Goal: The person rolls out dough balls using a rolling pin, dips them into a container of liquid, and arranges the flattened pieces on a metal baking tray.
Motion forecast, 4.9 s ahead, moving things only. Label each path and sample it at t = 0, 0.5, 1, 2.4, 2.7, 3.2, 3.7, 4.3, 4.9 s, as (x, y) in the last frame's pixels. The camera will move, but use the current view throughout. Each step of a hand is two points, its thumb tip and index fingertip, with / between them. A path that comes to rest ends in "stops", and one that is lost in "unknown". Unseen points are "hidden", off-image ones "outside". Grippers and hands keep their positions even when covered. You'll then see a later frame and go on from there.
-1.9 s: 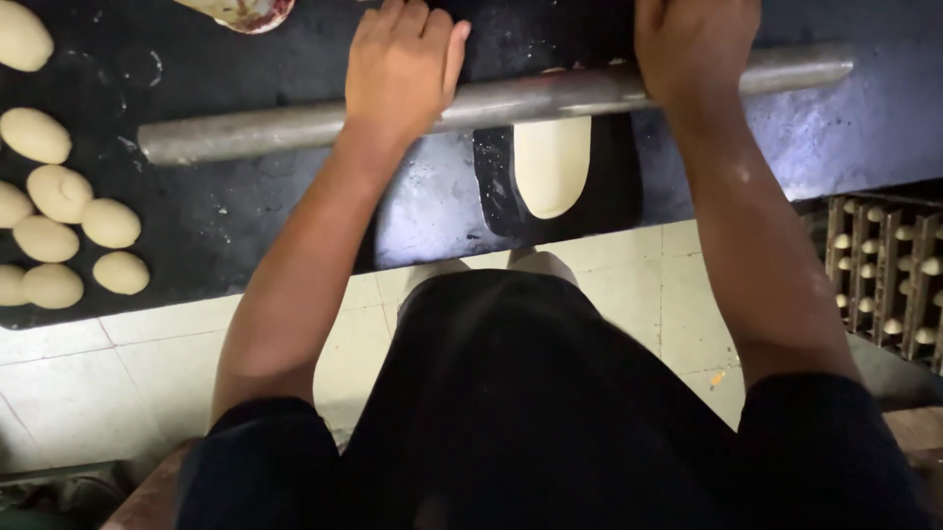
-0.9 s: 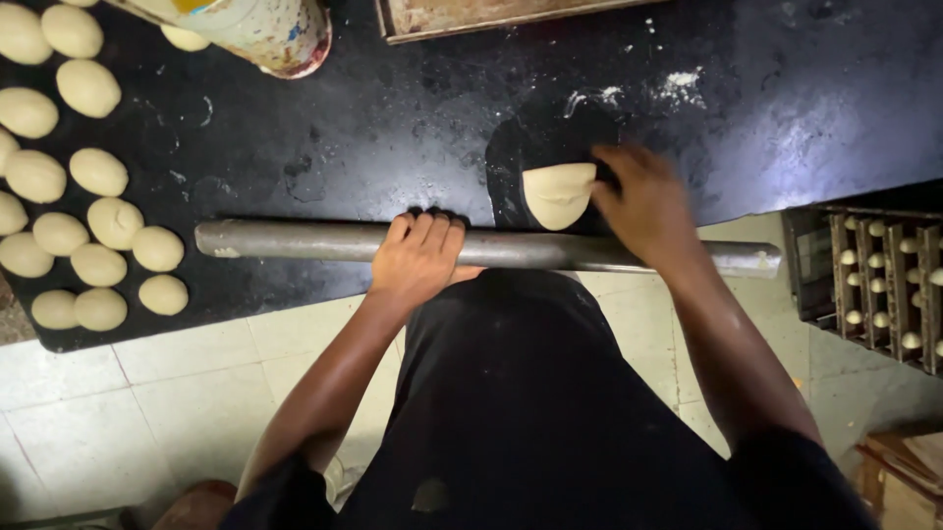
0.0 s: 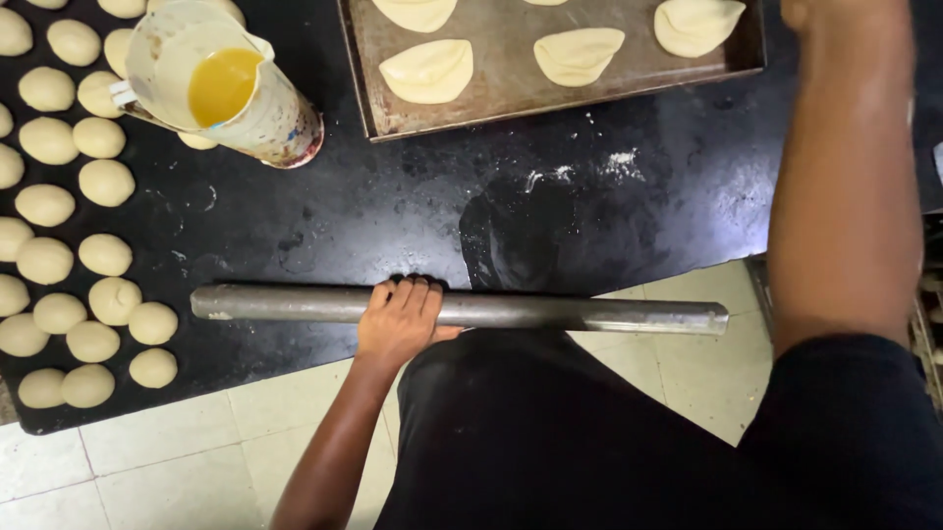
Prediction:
long metal rolling pin: (460, 309) (453, 313) (451, 284) (462, 302) (474, 264) (472, 299) (474, 238) (473, 308) (460, 315)
pale dough piece: (197, 137) (197, 137) (223, 103) (527, 237) (529, 247) (529, 247) (529, 247) (524, 234) (535, 250)
left hand: (463, 326)/(433, 286) (453, 336)/(428, 302) (454, 315)/(469, 298) (460, 318)/(434, 280) (456, 282)/(418, 243) (458, 316)/(445, 272) (453, 214)/(430, 188) (453, 326)/(424, 292) (455, 333)/(426, 299)

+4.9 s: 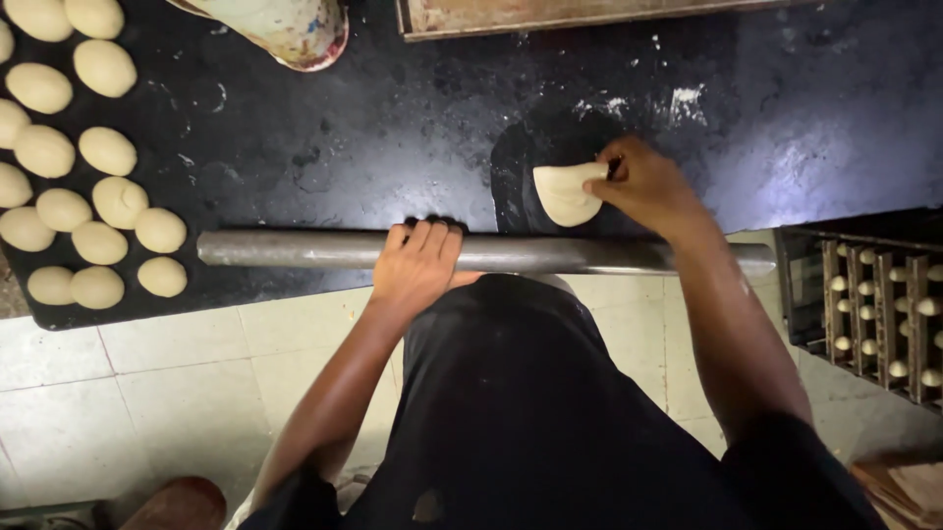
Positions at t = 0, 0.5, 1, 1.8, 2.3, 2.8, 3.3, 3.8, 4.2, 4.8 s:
long metal rolling pin: (486, 252) (478, 249) (462, 258) (429, 264) (447, 255) (468, 263) (487, 176) (483, 264) (488, 210) (480, 173)
pale dough piece: (569, 193) outside hidden hidden hidden hidden hidden hidden hidden hidden
pale dough piece: (159, 230) (159, 230) (159, 230) (113, 255) (482, 195) (541, 213) (553, 210) stops
left hand: (478, 270)/(453, 232) (476, 270)/(450, 227) (457, 260)/(448, 245) (483, 268)/(469, 242) (461, 275)/(439, 244) (471, 277)/(442, 236) (481, 149)/(452, 122) (473, 286)/(469, 243) (473, 217)/(462, 161) (477, 162)/(457, 115)
right hand: (592, 188)/(608, 159) outside outside (141, 254)/(110, 248) (508, 204)/(504, 174) (581, 234)/(554, 209) (634, 126)/(649, 97) (612, 271)/(632, 227) (614, 193)/(632, 146) (609, 139)/(616, 104)

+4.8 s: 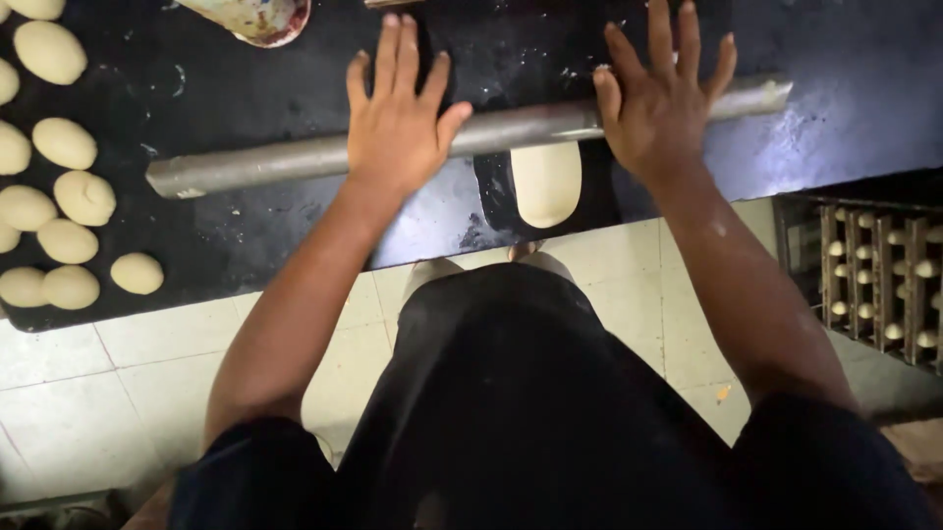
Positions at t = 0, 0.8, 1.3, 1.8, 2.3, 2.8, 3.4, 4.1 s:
long metal rolling pin: (471, 135) (444, 239) (432, 234) (434, 225) (422, 230) (424, 233) (428, 219) (443, 221)
pale dough piece: (545, 171) (541, 172) (542, 166) outside hidden hidden hidden hidden
pale dough piece: (137, 272) (137, 272) (137, 272) (137, 272) (137, 272) (137, 272) (175, 219) (593, 96)
left hand: (468, 123)/(443, 72) (444, 253)/(419, 209) (438, 254)/(415, 202) (434, 252)/(415, 197) (430, 255)/(407, 208) (447, 238)/(440, 230) (434, 217)/(425, 190) (458, 247)/(445, 197)
right hand: (609, 89)/(615, 51) (550, 158)/(551, 152) (558, 166)/(573, 144) outside outside (141, 266)/(98, 241) (219, 243)/(170, 205) (591, 123)/(594, 93)

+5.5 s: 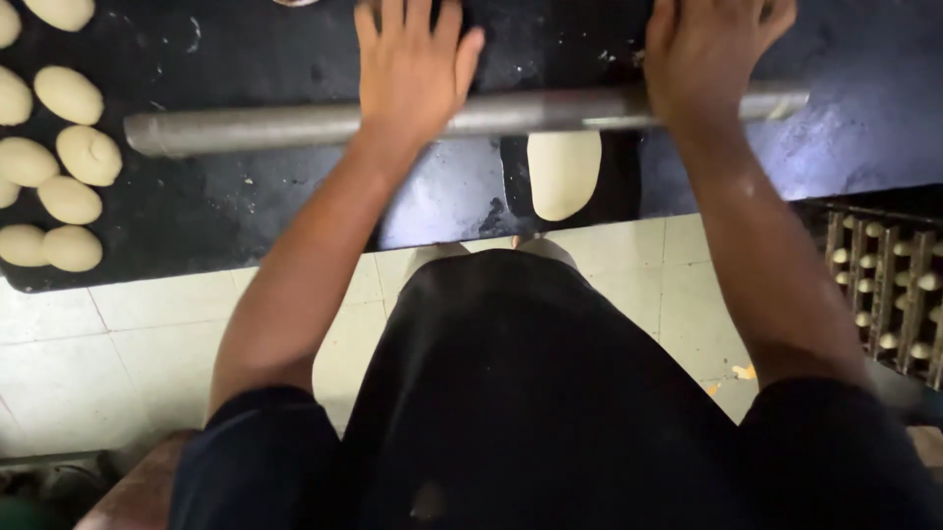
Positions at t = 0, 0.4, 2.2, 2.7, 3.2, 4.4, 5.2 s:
long metal rolling pin: (469, 116) (479, 170) (448, 223) (454, 227) (448, 228) (469, 209) (482, 236)
pale dough piece: (68, 94) (68, 94) (68, 94) (68, 94) (96, 146) (577, 149) (599, 161)
left hand: (481, 61)/(455, 18) (498, 206)/(465, 165) (481, 254)/(468, 207) (494, 259)/(487, 216) (485, 249)/(474, 199) (489, 232)/(472, 184) (503, 251)/(493, 194)

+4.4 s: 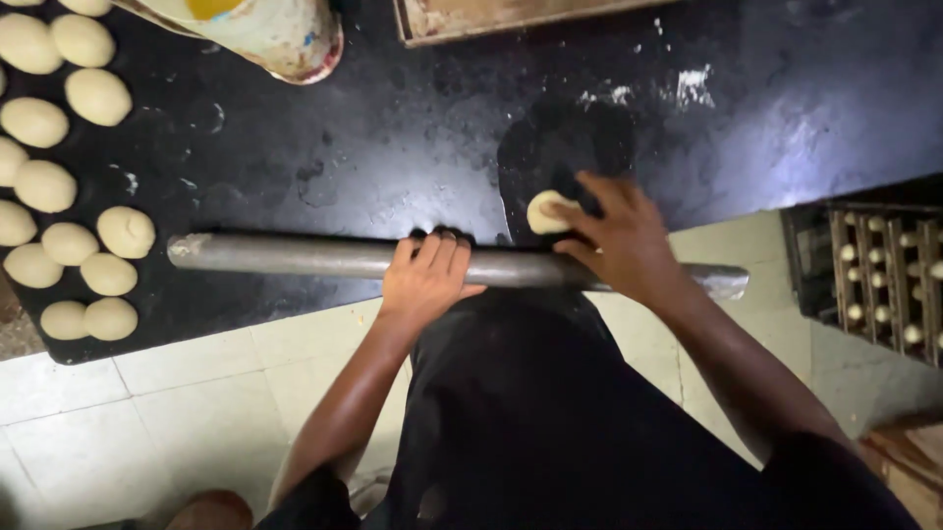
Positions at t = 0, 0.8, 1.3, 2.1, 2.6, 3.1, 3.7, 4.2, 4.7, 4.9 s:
long metal rolling pin: (460, 265) (473, 290) (483, 179) (458, 278) (446, 269) (445, 271) (451, 266) (427, 273) (417, 271) (424, 267)
pale dough piece: (550, 212) (568, 224) (568, 224) (568, 224) (560, 229) hidden hidden hidden hidden hidden
pale dough piece: (125, 231) (125, 231) (125, 231) (125, 231) (125, 231) (125, 231) (125, 231) (95, 241) (467, 187) (558, 149)
left hand: (480, 285)/(461, 242) (494, 303)/(480, 251) (499, 135)/(472, 104) (476, 303)/(464, 257) (476, 299)/(464, 252) (462, 292)/(454, 253) (474, 273)/(466, 261) (465, 271)/(457, 248) (452, 286)/(441, 250) (457, 292)/(444, 248)
right hand: (560, 247)/(556, 206) (632, 266)/(636, 227) (653, 89)/(663, 67) (604, 248)/(602, 238) (582, 220)/(590, 195) outside (271, 138)/(265, 123) (99, 252)/(64, 229) (454, 207)/(446, 174) (564, 180)/(569, 157)

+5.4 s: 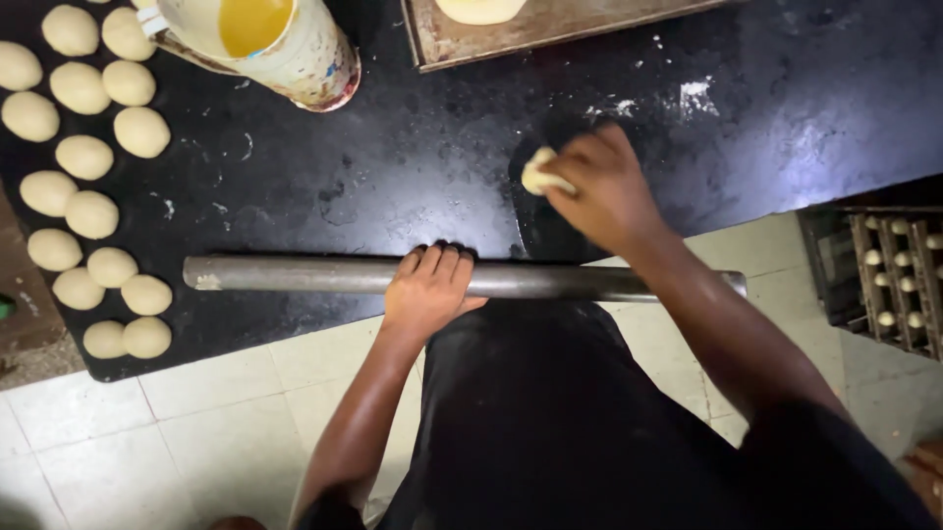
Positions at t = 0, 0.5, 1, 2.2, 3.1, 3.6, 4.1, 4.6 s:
long metal rolling pin: (466, 278) (476, 245) (472, 278) (458, 291) (453, 291) (448, 286) (413, 285) (385, 290)
pale dough piece: (544, 172) (577, 217) (577, 217) (566, 229) (644, 126) hidden hidden hidden
left hand: (480, 300)/(466, 254) (498, 252)/(463, 214) (496, 287)/(485, 249) (477, 311)/(460, 268) (383, 278)/(366, 258) (379, 280)/(362, 260) (397, 277)/(372, 258) (385, 283)/(360, 269)
right hand: (552, 193)/(546, 175) (654, 196)/(663, 161) (660, 253)/(668, 219) (587, 233)/(588, 227) (678, 119)/(703, 87) outside (417, 90)/(407, 64) (139, 175)/(103, 136)

